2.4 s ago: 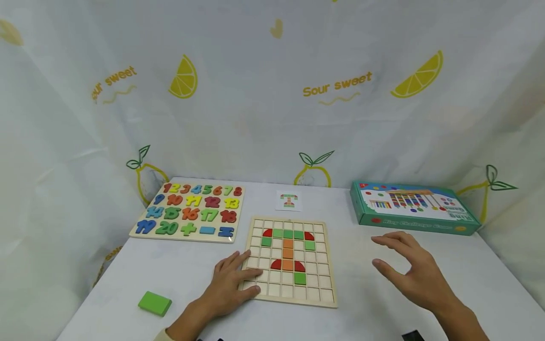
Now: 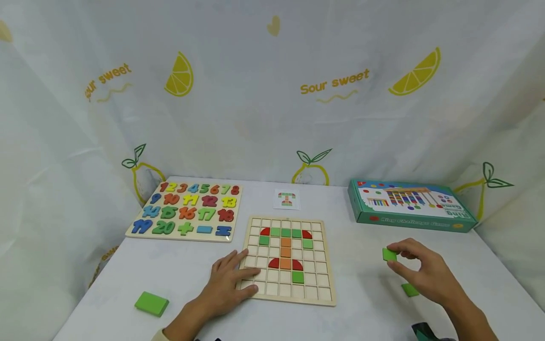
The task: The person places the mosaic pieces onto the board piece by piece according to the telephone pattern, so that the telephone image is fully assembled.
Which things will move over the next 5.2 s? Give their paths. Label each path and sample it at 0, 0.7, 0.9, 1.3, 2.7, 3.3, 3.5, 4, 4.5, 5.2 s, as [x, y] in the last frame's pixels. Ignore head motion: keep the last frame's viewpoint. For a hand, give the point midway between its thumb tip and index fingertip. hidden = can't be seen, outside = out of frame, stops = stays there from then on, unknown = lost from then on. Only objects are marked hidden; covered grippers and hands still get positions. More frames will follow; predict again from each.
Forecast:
green square mosaic tile: [389, 254] [354, 248] [339, 248] [316, 253] [285, 275] stops
right hand: [394, 257] [359, 249] [344, 249] [321, 256] [290, 278] [296, 269] [305, 264] [350, 258] [389, 261] [411, 278]

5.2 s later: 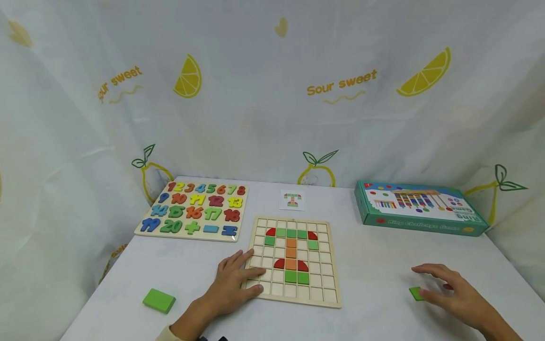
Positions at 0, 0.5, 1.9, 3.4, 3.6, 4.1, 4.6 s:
green square mosaic tile: [417, 294] [417, 291] [405, 257] [302, 253] [289, 257] [279, 267] hidden
right hand: [419, 281] [422, 295] [410, 263] [306, 257] [293, 260] [284, 271] unknown

